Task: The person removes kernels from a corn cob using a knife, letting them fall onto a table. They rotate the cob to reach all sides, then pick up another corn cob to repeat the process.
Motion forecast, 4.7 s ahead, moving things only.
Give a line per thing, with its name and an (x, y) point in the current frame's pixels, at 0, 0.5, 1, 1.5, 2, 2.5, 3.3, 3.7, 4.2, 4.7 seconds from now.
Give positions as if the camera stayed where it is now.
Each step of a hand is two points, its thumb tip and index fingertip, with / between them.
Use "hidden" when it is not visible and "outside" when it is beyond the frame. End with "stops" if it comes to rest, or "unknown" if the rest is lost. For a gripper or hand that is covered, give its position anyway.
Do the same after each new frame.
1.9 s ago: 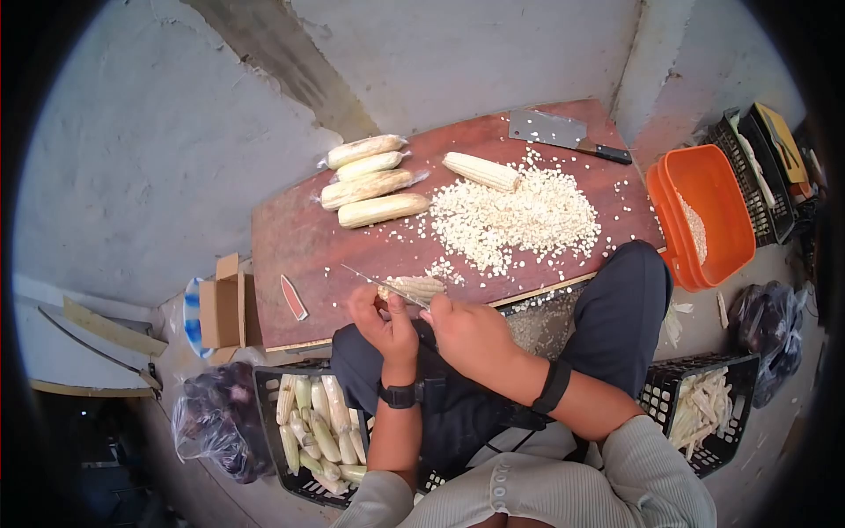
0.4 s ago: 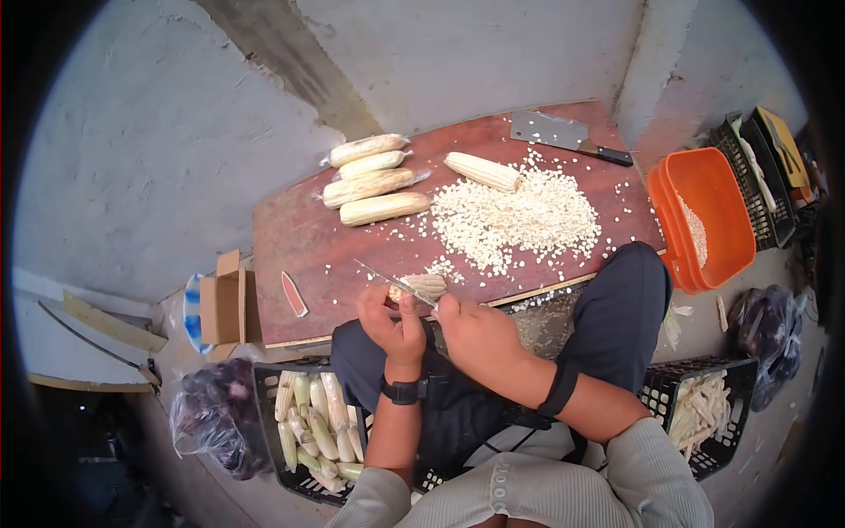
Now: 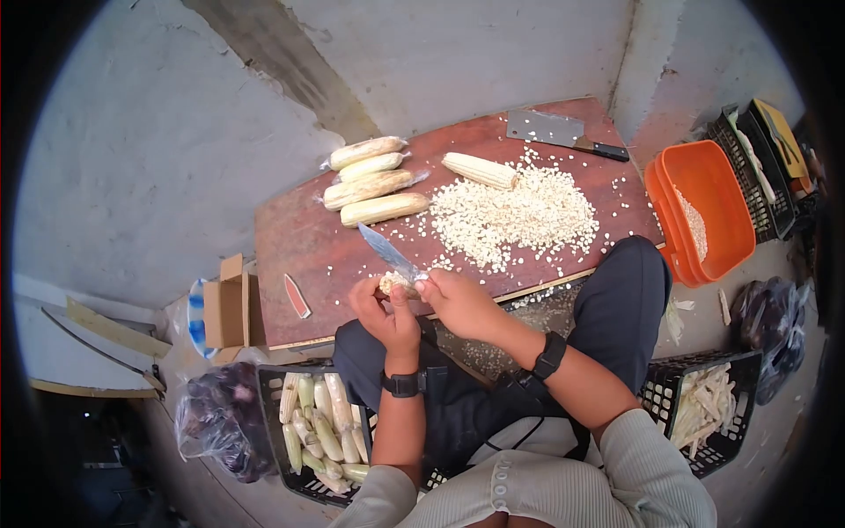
small pointed knife: (403, 264) (428, 301) (435, 303) (425, 282) (433, 261) (440, 310) (416, 269) (440, 271) (434, 312) (419, 294)
left hand: (398, 285)/(381, 277) (390, 288)/(375, 280) (396, 285)/(380, 277) (423, 284)/(406, 276) (398, 289)/(381, 280) (399, 290)/(382, 280) (420, 285)/(401, 274) (391, 289)/(379, 280) (390, 289)/(374, 287) (390, 285)/(381, 285)
right hand: (424, 282)/(434, 286) (459, 331)/(466, 313) (471, 340)/(468, 313) (435, 301)/(442, 285) (455, 282)/(461, 276) (466, 342)/(480, 329) (435, 288)/(449, 288) (460, 295)/(469, 291) (458, 339)/(473, 335) (446, 313)/(456, 314)

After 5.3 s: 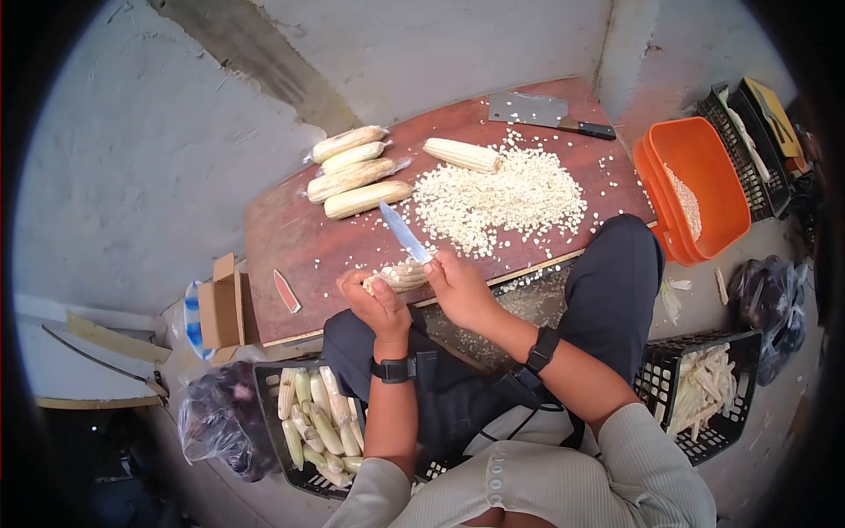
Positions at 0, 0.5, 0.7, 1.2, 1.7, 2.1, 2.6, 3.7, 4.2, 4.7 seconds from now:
small pointed knife: (415, 247) (418, 299) (426, 302) (405, 272) (422, 245) (414, 297) (412, 292) (412, 292) (423, 298) (404, 275)
left hand: (378, 278)/(369, 275) (368, 281)/(363, 278) (378, 277)/(370, 276) (404, 274)/(389, 272) (382, 282)/(374, 277) (365, 281)/(361, 280) (367, 275)/(363, 275) (366, 279)/(363, 281) (374, 277)/(368, 276) (399, 275)/(385, 273)
right hand: (427, 266)/(434, 269) (450, 332)/(450, 304) (454, 333)/(455, 305) (425, 295)/(425, 270) (443, 262)/(446, 264) (445, 329)/(443, 304) (453, 327)/(444, 298) (444, 317)/(442, 300) (474, 332)/(458, 300) (431, 291)/(435, 278)

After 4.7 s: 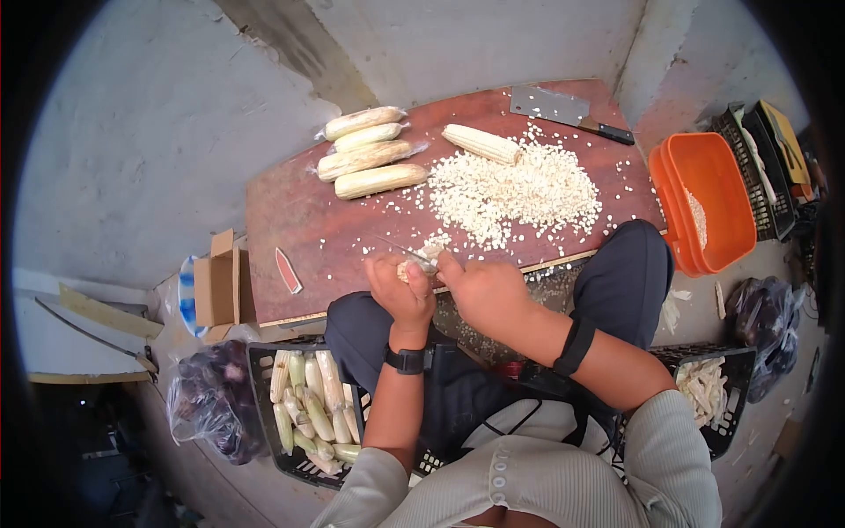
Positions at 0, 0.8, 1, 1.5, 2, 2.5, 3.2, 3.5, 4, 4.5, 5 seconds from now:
small pointed knife: (421, 261) (438, 283) (444, 282) (419, 271) (410, 253) (437, 259) (442, 279) (424, 265) (421, 246) (442, 285) (444, 277)
left hand: (418, 262)/(401, 259) (379, 263)/(376, 266) (370, 261)/(370, 263) (377, 261)/(374, 263) (397, 266)/(390, 265) (370, 268)/(373, 268) (382, 260)/(382, 264) (403, 262)/(398, 264) (389, 270)/(389, 271) (381, 266)/(381, 269) (395, 256)/(388, 264)
right hand: (448, 280)/(453, 267) (475, 311)/(473, 290) (481, 306)/(482, 290) (448, 292)/(457, 287) (433, 274)/(441, 282) (463, 281)/(470, 275) (465, 303)/(485, 299) (447, 284)/(462, 281) (439, 259)/(444, 271) (470, 313)/(482, 307) (476, 300)/(487, 298)

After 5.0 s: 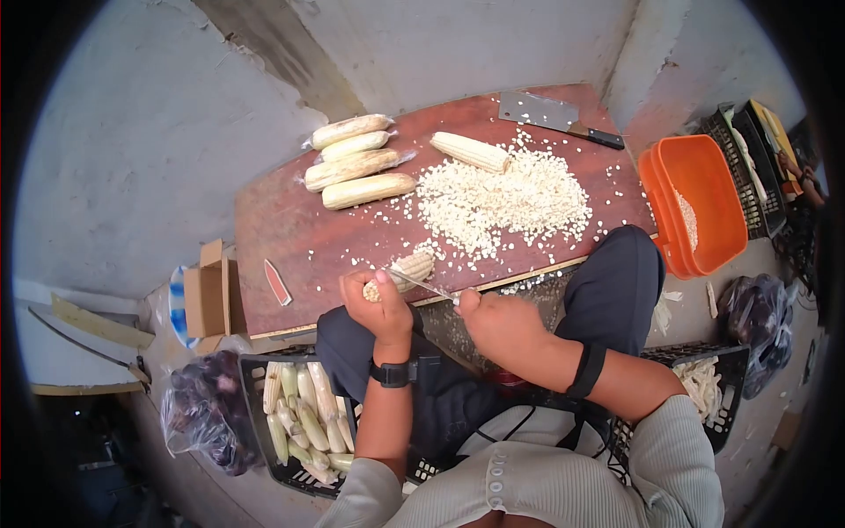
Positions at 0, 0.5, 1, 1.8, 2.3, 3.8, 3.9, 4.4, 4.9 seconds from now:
plastic-wrapped corn cob: (401, 275) (413, 274) (401, 284) (404, 273) (409, 262) (409, 273) (414, 273) (406, 278) (391, 293)
small pointed knife: (434, 290) (407, 269) (420, 248) (430, 291) (403, 261) (426, 289) (424, 281) (408, 262) (417, 261)
left hand: (384, 271)/(377, 278) (402, 276)/(395, 280) (373, 283)/(371, 284) (379, 269)/(376, 276) (396, 262)/(392, 271) (405, 280)/(395, 280) (420, 286)/(406, 284) (414, 285)/(401, 278) (406, 281)/(385, 289)
right hand: (467, 312)/(478, 310) (438, 290)/(445, 286) (434, 275)/(437, 295) (471, 322)/(474, 307) (436, 283)/(439, 273) (473, 335)/(453, 303) (461, 324)/(446, 293) (442, 286)/(428, 259) (436, 284)/(432, 268)

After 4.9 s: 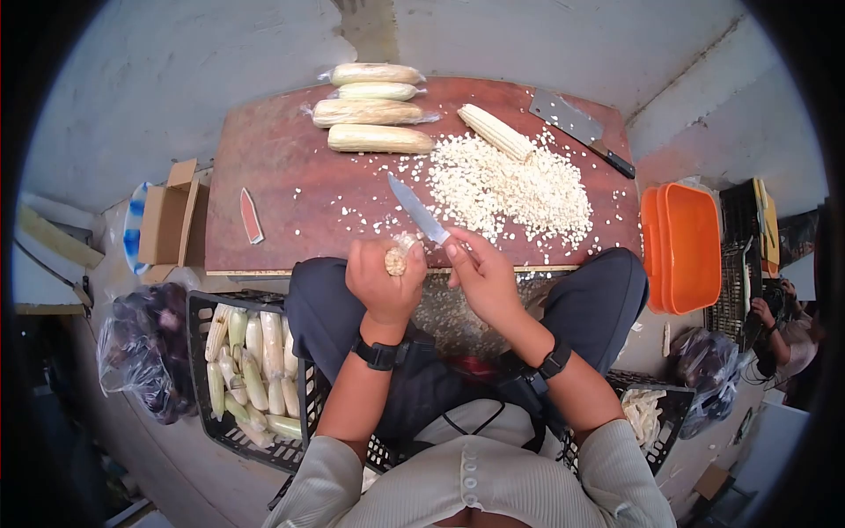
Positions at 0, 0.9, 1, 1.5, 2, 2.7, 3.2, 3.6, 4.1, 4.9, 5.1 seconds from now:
plastic-wrapped corn cob: (401, 253) (403, 251) (404, 250) (395, 253) (389, 249) (417, 255) (404, 248) (393, 244) (386, 236) (391, 244) (398, 246)
small pointed knife: (430, 226) (438, 273) (431, 270) (408, 240) (424, 264) (411, 253) (420, 217) (431, 263) (419, 267) (397, 234) (404, 234)
left hand: (422, 244)/(395, 248) (449, 270)/(406, 266) (452, 271)/(410, 264) (419, 262)/(389, 258) (387, 248)/(368, 253) (439, 274)/(420, 270) (405, 256)/(389, 259) (380, 242)/(369, 252) (367, 233)/(362, 246) (383, 242)/(371, 249) (392, 244)/(379, 249)
right hand: (447, 255)/(444, 238) (481, 301)/(471, 272) (472, 293)/(459, 267) (430, 264)/(433, 257) (458, 295)/(458, 271) (443, 284)/(454, 285) (436, 249)/(441, 250) (461, 297)/(466, 281) (451, 293)/(465, 287) (410, 260)/(416, 267) (419, 257)/(417, 269)

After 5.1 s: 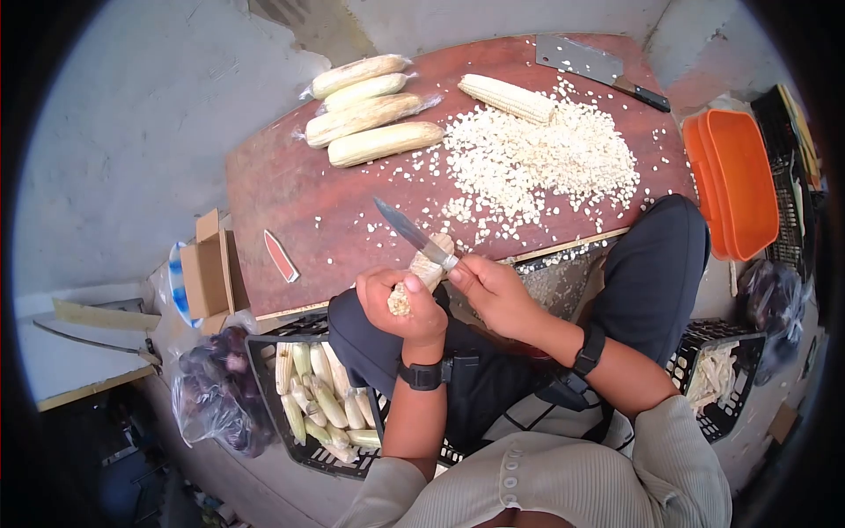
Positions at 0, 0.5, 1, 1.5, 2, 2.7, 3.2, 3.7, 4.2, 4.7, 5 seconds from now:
plastic-wrapped corn cob: (424, 271) (419, 269) (416, 263) (423, 260) (426, 271) (447, 263) (424, 271) (421, 270) (409, 260) (416, 259) (415, 272)
small pointed knife: (430, 248) (444, 271) (446, 274) (429, 245) (463, 265) (453, 261) (437, 235) (454, 277) (439, 267) (432, 253) (434, 234)
left hand: (415, 274)/(405, 277) (395, 275)/(394, 279) (392, 272)/(393, 276) (432, 270)/(415, 271) (413, 279)/(406, 283) (468, 275)/(449, 275) (415, 274)/(406, 282) (400, 271)/(396, 282) (378, 263)/(379, 274) (403, 259)/(396, 272) (392, 270)/(389, 282)
right hand: (453, 272)/(456, 282) (474, 295)/(490, 291) (478, 298)/(498, 291) (453, 264)/(469, 262) (499, 294)/(506, 274) (494, 279)/(511, 279) (458, 255)/(474, 259) (486, 301)/(507, 294) (469, 284)/(485, 274) (450, 272)/(473, 272) (453, 257)/(462, 267)

